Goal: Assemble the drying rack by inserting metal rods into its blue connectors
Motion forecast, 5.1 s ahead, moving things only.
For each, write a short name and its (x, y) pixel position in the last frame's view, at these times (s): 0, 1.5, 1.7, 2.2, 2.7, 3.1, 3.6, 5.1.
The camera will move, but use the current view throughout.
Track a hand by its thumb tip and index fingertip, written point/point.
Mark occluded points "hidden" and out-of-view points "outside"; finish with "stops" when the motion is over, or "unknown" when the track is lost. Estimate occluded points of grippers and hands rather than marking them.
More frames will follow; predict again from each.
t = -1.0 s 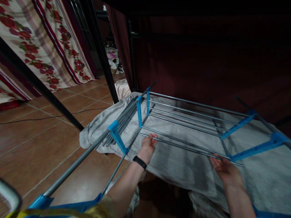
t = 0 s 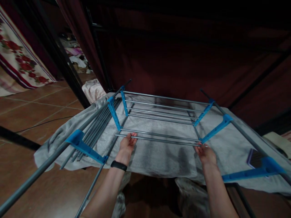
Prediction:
gray metal rod: (159, 140) (164, 141) (166, 142) (163, 141) (164, 141) (162, 142) (157, 143) (149, 111)
left hand: (131, 136)/(131, 134) (144, 137)/(142, 138) (145, 137)/(142, 139) (143, 137)/(141, 139) (143, 137)/(142, 138) (145, 139)/(144, 139) (144, 141)/(143, 140) (162, 133)/(161, 127)
right hand: (200, 145)/(204, 144) (191, 144)/(191, 142) (192, 144)/(193, 142) (189, 144)/(189, 142) (186, 144)/(187, 143) (185, 146)/(186, 145) (190, 146)/(192, 146) (173, 146)/(172, 147)

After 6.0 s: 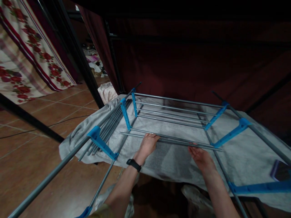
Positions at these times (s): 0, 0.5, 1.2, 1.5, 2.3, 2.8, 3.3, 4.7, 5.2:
gray metal rod: (169, 141) (172, 144) (173, 145) (173, 145) (168, 145) (167, 145) (167, 145) (174, 148) (174, 148)
left hand: (156, 142)/(161, 142) (157, 143)/(160, 144) (152, 143)/(157, 144) (152, 144)/(158, 144) (152, 144)/(157, 143) (153, 144)/(156, 144) (154, 144)/(157, 144) (160, 146)/(162, 147) (161, 147)/(163, 148)
right hand: (195, 149)/(195, 145) (202, 151)/(203, 150) (205, 154)/(207, 151) (205, 155)/(206, 151) (204, 153)/(207, 151) (205, 153)/(207, 151) (206, 153)/(208, 152) (200, 154)/(201, 151) (200, 154)/(201, 152)

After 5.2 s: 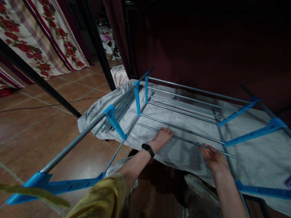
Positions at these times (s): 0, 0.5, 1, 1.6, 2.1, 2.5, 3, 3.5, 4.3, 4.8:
right hand: (208, 148)/(209, 146) (207, 148)/(208, 146) (207, 148)/(209, 146) (206, 148)/(208, 147) (206, 148)/(208, 147) (206, 149)/(207, 148) (202, 146)/(203, 145) (204, 147)/(205, 146) stops

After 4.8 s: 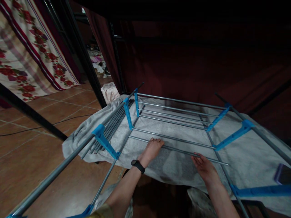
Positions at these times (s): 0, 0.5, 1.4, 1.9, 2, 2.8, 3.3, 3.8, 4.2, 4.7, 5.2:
gray metal rod: (176, 150) (178, 152) (176, 148) (175, 146) (175, 144) (169, 109) (172, 144) (167, 145) (168, 147) (170, 149) (174, 149)
left hand: (159, 145)/(163, 146) (161, 147)/(161, 151) (150, 138)/(149, 139) (152, 134)/(151, 136) (154, 133)/(153, 135) (164, 130)/(166, 123) (160, 143)/(164, 142) (159, 146)/(163, 145) (159, 147)/(164, 146) (159, 149)/(163, 149) (158, 147)/(163, 148)
right hand: (198, 155)/(199, 154) (200, 158)/(202, 157) (212, 160)/(215, 157) (220, 157)/(226, 157) (220, 158)/(224, 157) (184, 154)/(183, 151) (190, 154)/(191, 150) (198, 153)/(200, 153) (203, 153)/(205, 153) (203, 156)/(204, 154) (204, 157)/(206, 156)

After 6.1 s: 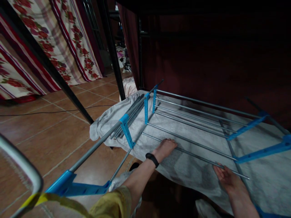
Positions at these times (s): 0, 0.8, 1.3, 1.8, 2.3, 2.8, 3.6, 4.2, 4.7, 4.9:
left hand: (172, 147)/(175, 149) (175, 150)/(176, 150) (176, 150)/(177, 150) (176, 150)/(177, 150) (174, 149)/(176, 149) (173, 148)/(175, 149) (161, 141)/(163, 142) (168, 145)/(169, 145) (177, 144)/(176, 147) (169, 138)/(168, 139)
right hand: (221, 167)/(223, 165) (222, 169)/(223, 166) (223, 168)/(224, 165) (223, 168)/(225, 165) (229, 172)/(232, 170) (229, 172)/(235, 172) (231, 171)/(234, 170) (216, 165)/(218, 162) (217, 163)/(218, 160) (216, 162)/(217, 160)

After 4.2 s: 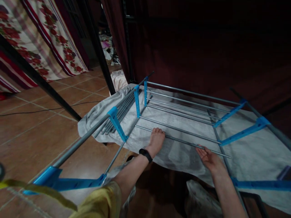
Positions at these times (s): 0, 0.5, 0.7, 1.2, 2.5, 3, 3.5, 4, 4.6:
left hand: (161, 136)/(162, 136) (169, 134)/(168, 137) (162, 130)/(160, 131) (160, 130)/(158, 130) (166, 133)/(166, 133) (172, 138)/(173, 138) (171, 139)/(173, 140) (170, 138)/(173, 141) (169, 138)/(170, 138)
right hand: (204, 150)/(205, 147) (205, 148)/(205, 146) (203, 148)/(204, 146) (204, 148)/(205, 146) (197, 145)/(198, 144) stops

